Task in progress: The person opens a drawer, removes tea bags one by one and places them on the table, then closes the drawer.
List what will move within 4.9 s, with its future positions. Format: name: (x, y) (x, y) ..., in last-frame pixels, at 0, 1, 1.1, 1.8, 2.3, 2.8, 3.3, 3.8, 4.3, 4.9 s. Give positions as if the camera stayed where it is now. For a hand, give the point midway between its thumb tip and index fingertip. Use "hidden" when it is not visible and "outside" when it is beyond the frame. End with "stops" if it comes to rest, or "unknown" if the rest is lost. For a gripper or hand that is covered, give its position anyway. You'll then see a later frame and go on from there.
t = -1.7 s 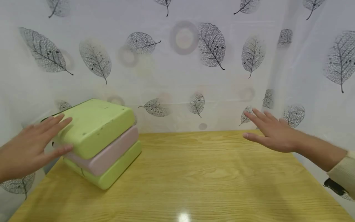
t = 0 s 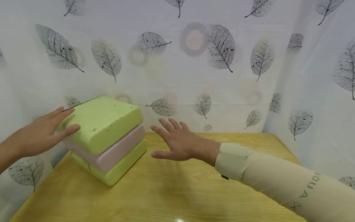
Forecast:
green and pink drawer cabinet: (105, 136) (105, 136) (102, 135) (102, 134) (102, 134) (104, 134) (110, 136) (120, 137) (144, 139) (155, 138)
left hand: (74, 117) (72, 105) (74, 107) (79, 108) (80, 109) (84, 116) (91, 119) (98, 123) (116, 134) (131, 139)

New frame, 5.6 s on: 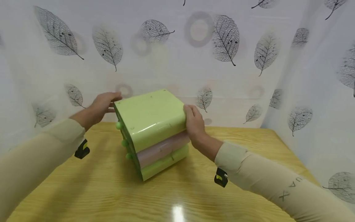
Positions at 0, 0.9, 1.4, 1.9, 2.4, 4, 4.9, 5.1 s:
green and pink drawer cabinet: (154, 129) (161, 128) (169, 129) (182, 130) (181, 130) (189, 116) stops
dark green drawer with round knob: (123, 126) (143, 132) (164, 138) (184, 143) (182, 143) (191, 120) stops
right hand: (184, 106) (194, 103) (198, 100) (200, 99) (208, 118) unknown

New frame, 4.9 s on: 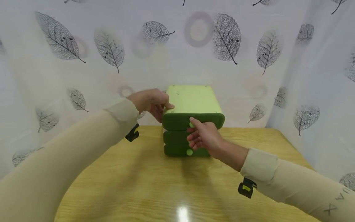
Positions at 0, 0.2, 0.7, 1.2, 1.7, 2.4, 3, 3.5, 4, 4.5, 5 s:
dark green drawer with round knob: (193, 121) (193, 120) (193, 122) (194, 127) (195, 131) (195, 138) (196, 144) (196, 146) stops
right hand: (189, 126) (189, 126) (189, 129) (190, 137) (190, 142) (191, 155) (191, 169) (190, 177) (191, 181) (194, 182) (193, 184)

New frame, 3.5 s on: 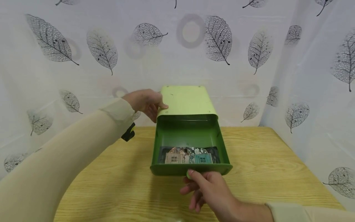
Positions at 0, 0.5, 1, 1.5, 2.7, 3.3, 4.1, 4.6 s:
right hand: (185, 176) (186, 180) (188, 182) (188, 183) outside (187, 162) (184, 156) (183, 149)

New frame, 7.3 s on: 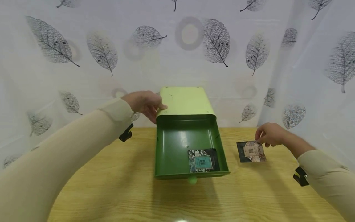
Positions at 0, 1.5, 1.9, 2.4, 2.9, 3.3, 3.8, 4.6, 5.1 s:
black and peach tea bag: (251, 152) (244, 152) (244, 142) (243, 135) (241, 131) stops
right hand: (257, 141) (248, 163) (248, 154) (245, 145) (243, 140) (242, 139) (240, 134) (214, 123) (195, 151)

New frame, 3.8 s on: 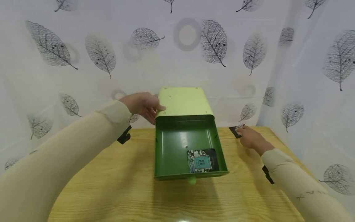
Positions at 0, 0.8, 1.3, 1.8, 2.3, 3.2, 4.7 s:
black and teal tea bag: (202, 161) (202, 161) (202, 161) (198, 162) (198, 152) (240, 107) (232, 144)
right hand: (239, 134) (212, 123) (193, 152) (191, 159) (193, 145) (241, 93) (238, 146)

